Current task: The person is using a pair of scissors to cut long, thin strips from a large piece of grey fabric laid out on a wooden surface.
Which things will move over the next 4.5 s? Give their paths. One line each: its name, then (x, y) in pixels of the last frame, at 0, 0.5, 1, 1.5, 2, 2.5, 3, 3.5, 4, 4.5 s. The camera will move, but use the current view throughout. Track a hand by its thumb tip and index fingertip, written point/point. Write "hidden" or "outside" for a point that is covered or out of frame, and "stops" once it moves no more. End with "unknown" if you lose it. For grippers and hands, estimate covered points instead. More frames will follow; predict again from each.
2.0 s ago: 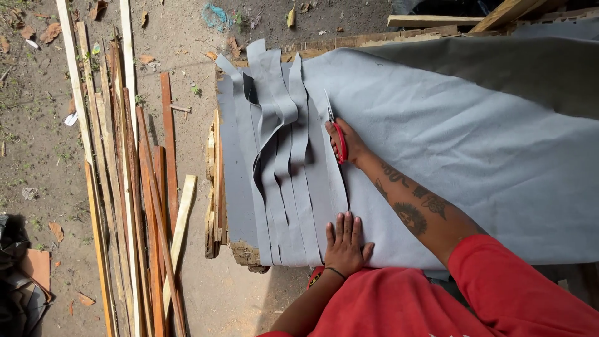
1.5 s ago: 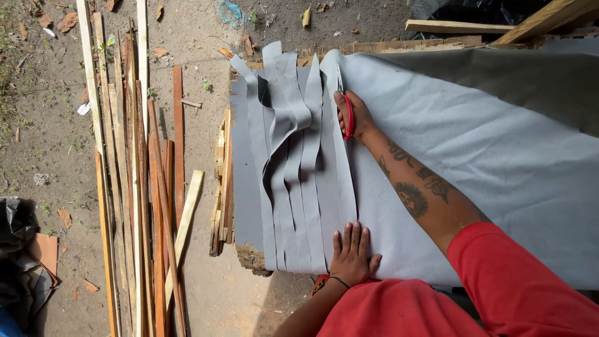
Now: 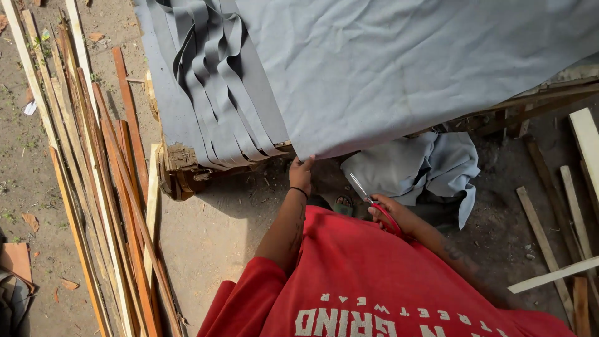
red-handled scissors: (373, 202) (356, 218) (344, 209) (335, 198) (326, 180) (318, 164) (310, 146) (301, 124) (290, 101) (284, 84)
large grey fabric sheet: (412, 47) (411, 71) (403, 82) (399, 71) (391, 66) (387, 51) (383, 38) (378, 29) (373, 27) (368, 18)
grey fabric strip: hidden hidden hidden hidden hidden (309, 164) (308, 168) (302, 158) (293, 143) (285, 124)
left hand: (313, 153)/(306, 149) (328, 186)/(321, 178) (326, 190)/(320, 184) (325, 192)/(319, 185) (323, 192)/(318, 188) (324, 194)/(320, 188) (322, 196)/(319, 189) (316, 194)/(313, 184) (309, 193)/(307, 184) (307, 187)/(303, 178)
right hand: (367, 209)/(369, 198) (348, 221)/(347, 218) (338, 209)/(338, 215) (328, 196)/(329, 196) (316, 178)/(320, 170) (308, 163)/(310, 156) (295, 139)/(304, 132) (290, 121)/(295, 120) (274, 95)/(282, 99) (270, 78)/(277, 81)

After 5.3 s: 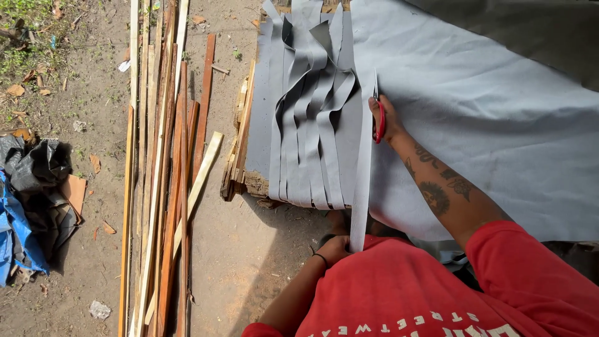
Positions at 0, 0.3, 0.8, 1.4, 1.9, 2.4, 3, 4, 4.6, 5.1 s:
red-handled scissors: (378, 105) (375, 89) (369, 63) (364, 28) outside outside (423, 236) (387, 273) (388, 260) (390, 235)
large grey fabric sheet: (487, 122) (483, 118) (473, 115) (466, 107) (468, 97) (502, 113) (502, 113) (514, 183) stops
grey fabric strip: (363, 164) (363, 152) (360, 141) (356, 132) (358, 127) (356, 125) (346, 123) stops
left hand: (364, 259)/(357, 252) (359, 259)/(357, 256) (357, 254)/(355, 254) (351, 252)/(350, 252) (349, 250)/(355, 247) (346, 244)/(349, 237) (375, 234)/(367, 221) (378, 241)/(375, 237) (377, 247)/(374, 252) (379, 258)/(376, 264)
right hand: (370, 97)/(369, 104) (367, 81)/(370, 95) (359, 55)/(367, 70) (355, 16)/(354, 29) outside outside (420, 236)/(413, 232) (380, 272)/(376, 269) (382, 254)/(381, 259) (383, 231)/(381, 233)

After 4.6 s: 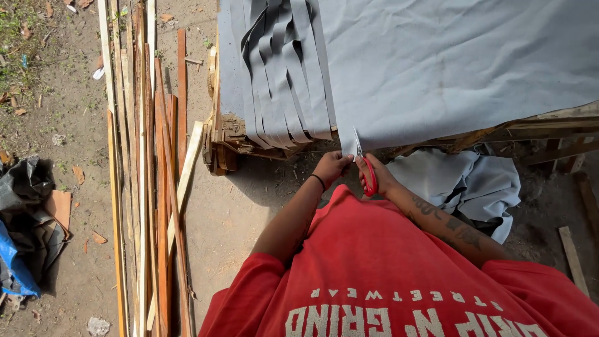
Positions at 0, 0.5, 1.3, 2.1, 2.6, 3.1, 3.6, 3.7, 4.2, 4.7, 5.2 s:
red-handled scissors: (363, 162) (361, 139) (359, 95) (348, 76) (349, 64) (343, 43) (336, 13) (334, 8) outside outside outside
grey fabric strip: (313, 66) (313, 66) (313, 66) (315, 67) (326, 57) (315, 47) stops
grey fabric strip: hidden (349, 140) (352, 129) (336, 86) (342, 97) (335, 70) (332, 56) (330, 51) (329, 36) (330, 29) (327, 23)
left hand: (352, 156)/(351, 163) (355, 162)/(353, 170) (359, 168)/(359, 175) (324, 69)/(317, 76) (344, 91)/(337, 96) (342, 88)/(336, 93) (342, 89)/(334, 95) (341, 88)/(334, 93) (343, 83)/(336, 88) (343, 87)/(334, 92) (341, 90)/(333, 96)
right hand: (356, 156)/(357, 165) (353, 133)/(354, 142) (349, 85)/(353, 97) (341, 68)/(340, 81) (341, 52)/(341, 67) (334, 35)/(335, 47) (325, 4)/(329, 18) outside/(328, 15) outside outside outside

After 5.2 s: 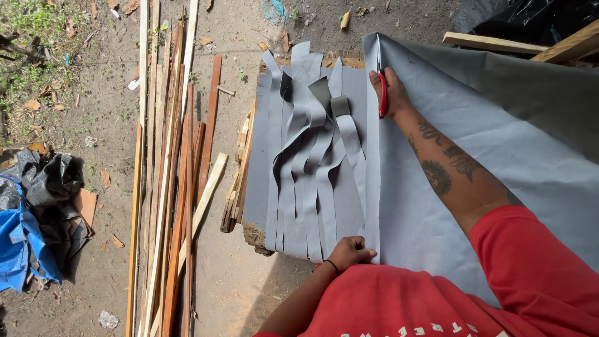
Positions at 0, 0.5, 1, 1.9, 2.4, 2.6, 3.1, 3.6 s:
red-handled scissors: (382, 80) (406, 93) outside outside outside outside outside outside
large grey fabric sheet: (496, 168) (496, 168) (496, 168) (530, 193) (575, 73) (554, 94) (515, 133) (510, 153)
grey fabric strip: (373, 159) (364, 168) (364, 168) (364, 168) (364, 168) (364, 168) hidden hidden
left hand: (376, 254)/(365, 255) (357, 232)/(352, 232) (330, 208)/(311, 201) (462, 248)/(462, 232) outside unknown
right hand: (370, 72)/(376, 84) (389, 98)/(401, 92) outside outside unknown

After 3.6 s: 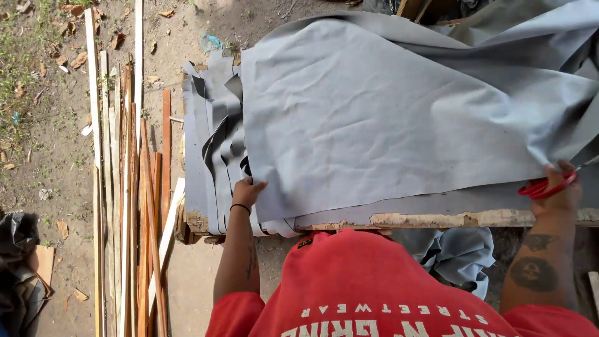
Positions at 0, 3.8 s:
left hand: (265, 180)/(259, 184) (264, 203)/(260, 202)

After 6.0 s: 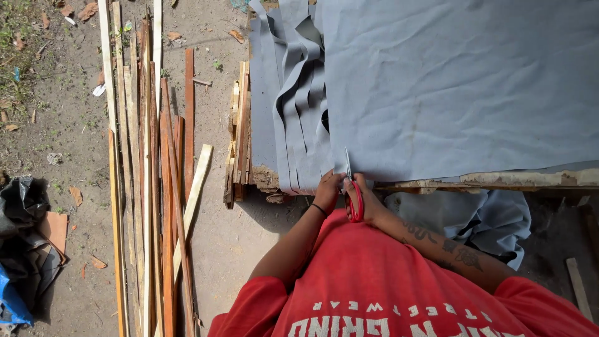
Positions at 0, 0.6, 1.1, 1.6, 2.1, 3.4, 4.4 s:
red-handled scissors: (352, 185) (347, 161) (346, 129) (346, 94) (344, 53) (331, 30) outside
large grey fabric sheet: (463, 84) (449, 80) (443, 73) (448, 63) (441, 56) (426, 49) (426, 49)
grey fabric strip: hidden (338, 168) (337, 158) (342, 143) (341, 123) (334, 104) (326, 72)
left hand: (342, 175)/(345, 177) (337, 182)/(338, 186) (338, 189)/(336, 194) (344, 199)/(345, 201) (345, 201)/(348, 203) (341, 207)/(337, 207) (363, 145)/(352, 125)
right hand: (344, 178)/(345, 179) (340, 155)/(344, 154) (339, 119)/(340, 123) (339, 83)/(340, 90) (335, 45)/(338, 56) (321, 15)/(326, 33) outside

